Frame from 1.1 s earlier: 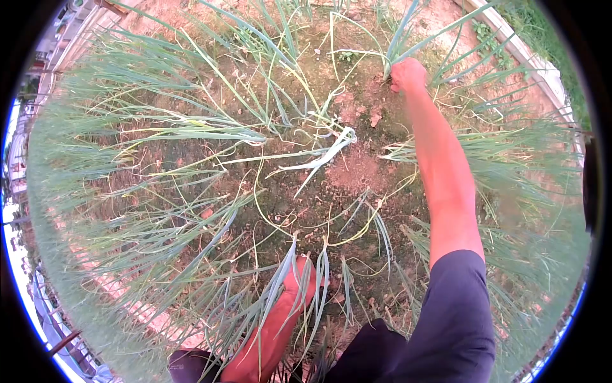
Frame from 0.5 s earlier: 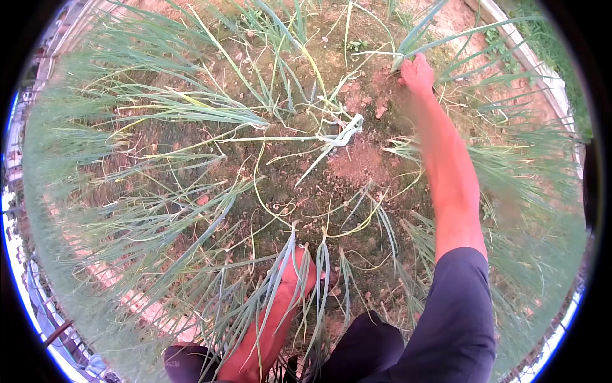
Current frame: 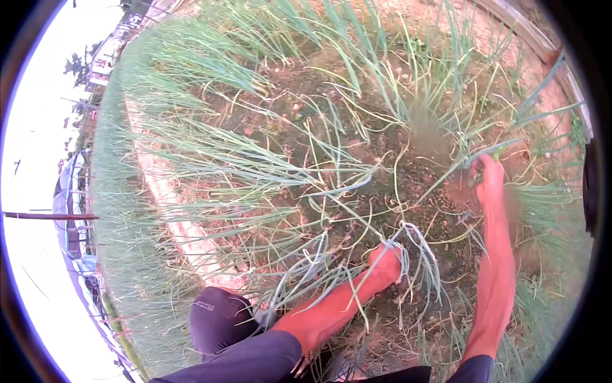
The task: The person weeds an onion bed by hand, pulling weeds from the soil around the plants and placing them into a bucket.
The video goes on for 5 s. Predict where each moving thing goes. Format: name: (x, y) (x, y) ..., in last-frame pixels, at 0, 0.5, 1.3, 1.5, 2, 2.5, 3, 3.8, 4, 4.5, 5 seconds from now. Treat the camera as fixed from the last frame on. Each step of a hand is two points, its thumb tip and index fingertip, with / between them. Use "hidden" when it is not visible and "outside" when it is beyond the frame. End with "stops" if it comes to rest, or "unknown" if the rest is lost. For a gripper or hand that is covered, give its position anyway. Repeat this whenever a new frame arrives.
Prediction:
small bunch of pulled weeds: (475, 172) (436, 347) (384, 355) (392, 360) (393, 374) (347, 375) (343, 375) (361, 381) (356, 382) (349, 382) (362, 379)
left hand: (396, 273)/(394, 261) (392, 287)/(389, 260) outside/(236, 367) outside (180, 283)/(188, 284) (211, 242)/(199, 230) (200, 225)/(194, 223) (203, 223)/(203, 223) (206, 223)/(205, 223) (221, 235)/(219, 232) (219, 232)/(218, 227)
right hand: (481, 155)/(480, 154) (440, 328)/(440, 328) (378, 345)/(379, 335) (381, 344)/(385, 337) (393, 355)/(396, 350) (347, 355)/(352, 353) (344, 357)/(350, 357) (369, 362)/(370, 360) (363, 362)/(363, 362) (352, 362)/(354, 358) (364, 363)/(368, 358)

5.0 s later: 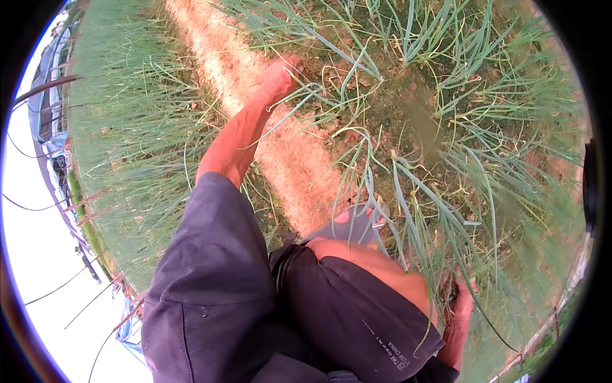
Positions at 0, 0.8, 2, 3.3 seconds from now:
left hand: (303, 69)/(301, 63) (254, 112)/(256, 110) (222, 135)/(219, 133) (227, 150)/(222, 154)
right hand: (460, 272)/(459, 269) (464, 267)/(460, 261) (459, 265)/(458, 260) (461, 260)/(460, 255)

